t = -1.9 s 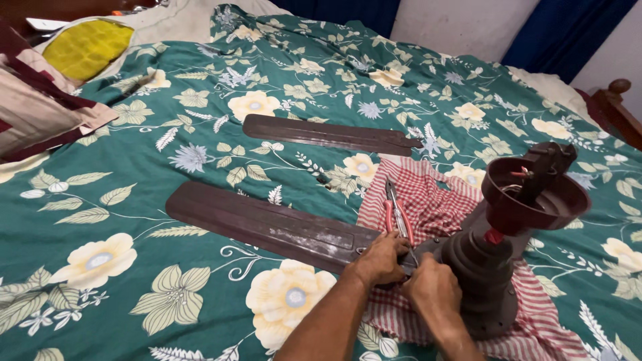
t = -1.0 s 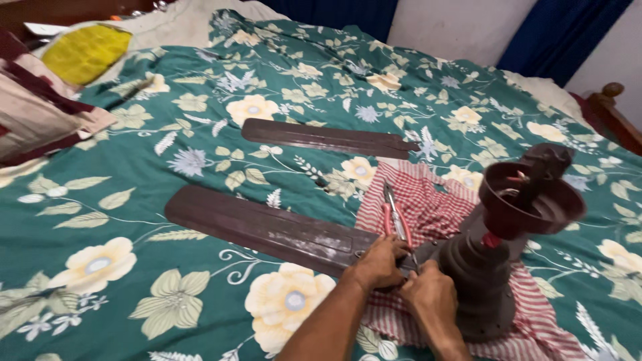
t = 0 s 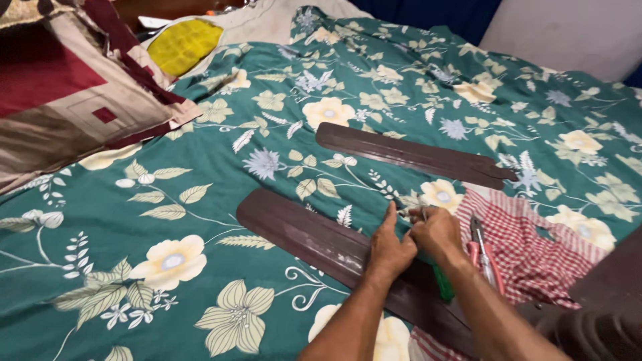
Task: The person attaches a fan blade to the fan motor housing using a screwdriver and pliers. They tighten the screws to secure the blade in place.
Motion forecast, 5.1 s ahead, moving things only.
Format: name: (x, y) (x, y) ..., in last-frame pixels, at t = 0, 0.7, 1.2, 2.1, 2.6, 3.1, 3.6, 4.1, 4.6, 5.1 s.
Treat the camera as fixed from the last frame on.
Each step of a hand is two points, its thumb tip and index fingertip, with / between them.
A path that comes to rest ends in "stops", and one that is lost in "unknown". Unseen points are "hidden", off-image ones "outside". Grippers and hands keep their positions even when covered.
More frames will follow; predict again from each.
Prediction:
green-handled screwdriver: (437, 266) (421, 230) (432, 247) (447, 258) (479, 290) (540, 346) outside (537, 332) (521, 304) (511, 303)
left hand: (412, 233)/(388, 200) (407, 239)/(384, 200) (400, 207)/(382, 201) (397, 207)/(397, 210) (442, 234)/(437, 228) (498, 284)/(488, 267) (517, 317)/(505, 297) (486, 346)/(497, 301) (492, 350)/(494, 299) (498, 355)/(490, 300)
right hand: (413, 222)/(413, 211) (400, 218)/(404, 214) (405, 215)/(408, 210) (424, 222)/(423, 224) (464, 240)/(457, 243) (523, 289)/(515, 278) (534, 327)/(531, 315) (519, 324)/(516, 329) (512, 309)/(524, 327) (514, 318)/(513, 319)

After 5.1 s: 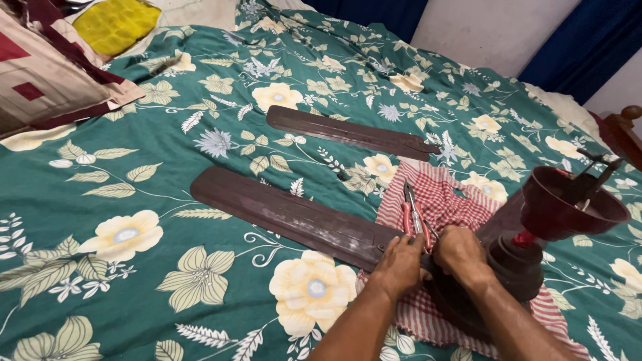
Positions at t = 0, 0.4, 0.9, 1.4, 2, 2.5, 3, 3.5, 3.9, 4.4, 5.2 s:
green-handled screwdriver: (437, 237) (429, 239) (431, 247) (429, 250) (427, 251) (430, 248) (429, 251) (428, 250) (427, 249) (431, 250) (437, 249)
left hand: (429, 276)/(422, 235) (429, 273)/(422, 236) (425, 266)/(422, 239) (424, 270)/(416, 230) (420, 267)/(420, 231) (422, 269)/(419, 230) (421, 270)/(421, 231) (422, 271)/(421, 231) (421, 272)/(422, 232) (425, 269)/(419, 231) (416, 224)/(390, 211)
right hand: (440, 247)/(440, 249) (440, 247)/(440, 250) (440, 255)/(440, 255) (434, 260)/(441, 255) (434, 260)/(442, 255) (433, 263)/(440, 254) (437, 253)/(439, 253) (434, 250)/(436, 252) (426, 267)/(440, 249) (434, 261)/(439, 248) (436, 259)/(443, 254)

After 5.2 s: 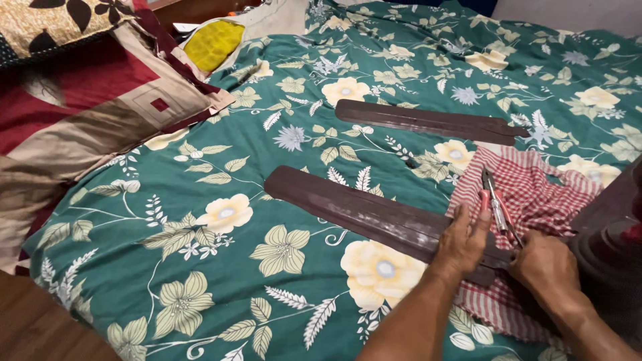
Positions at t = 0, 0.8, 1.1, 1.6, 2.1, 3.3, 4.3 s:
left hand: (488, 213)/(460, 201) (502, 219)/(482, 205) (499, 213)/(490, 208) (486, 217)/(489, 215) (488, 219)/(490, 221) (495, 219)/(500, 224) (494, 225)/(498, 223)

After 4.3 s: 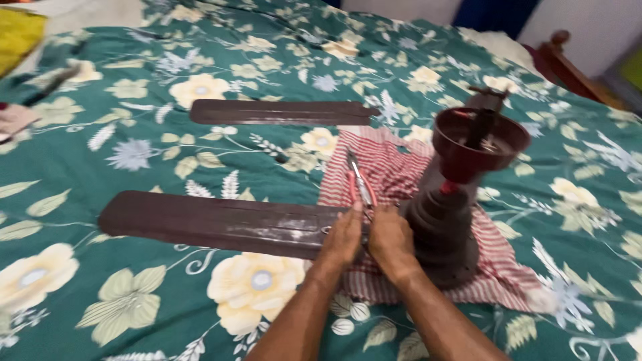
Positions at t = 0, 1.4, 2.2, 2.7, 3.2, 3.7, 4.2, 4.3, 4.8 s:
dark brown fan blade: (237, 226) (249, 231) (239, 227) (241, 226) stops
left hand: (356, 205)/(361, 201) (364, 209)/(363, 202) (362, 210)/(365, 203) (364, 208)/(368, 202) (365, 208)/(365, 201) (365, 210)/(361, 201) stops

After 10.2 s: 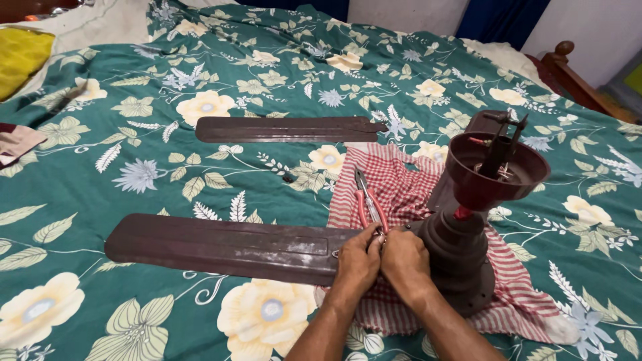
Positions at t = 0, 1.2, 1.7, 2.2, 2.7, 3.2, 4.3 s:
green-handled screwdriver: hidden (405, 212) (402, 208) (401, 212) (398, 215) (397, 222) (394, 221)
left hand: (379, 237)/(377, 222) (389, 242)/(390, 234) (390, 241)/(390, 233) (389, 242)/(389, 234) (392, 244)/(392, 235) stops
right hand: (387, 240)/(395, 243) (412, 215)/(400, 201) (411, 206)/(398, 195) (407, 208)/(401, 195) (407, 205)/(410, 205) (411, 219)/(406, 217) (408, 212)/(404, 207)

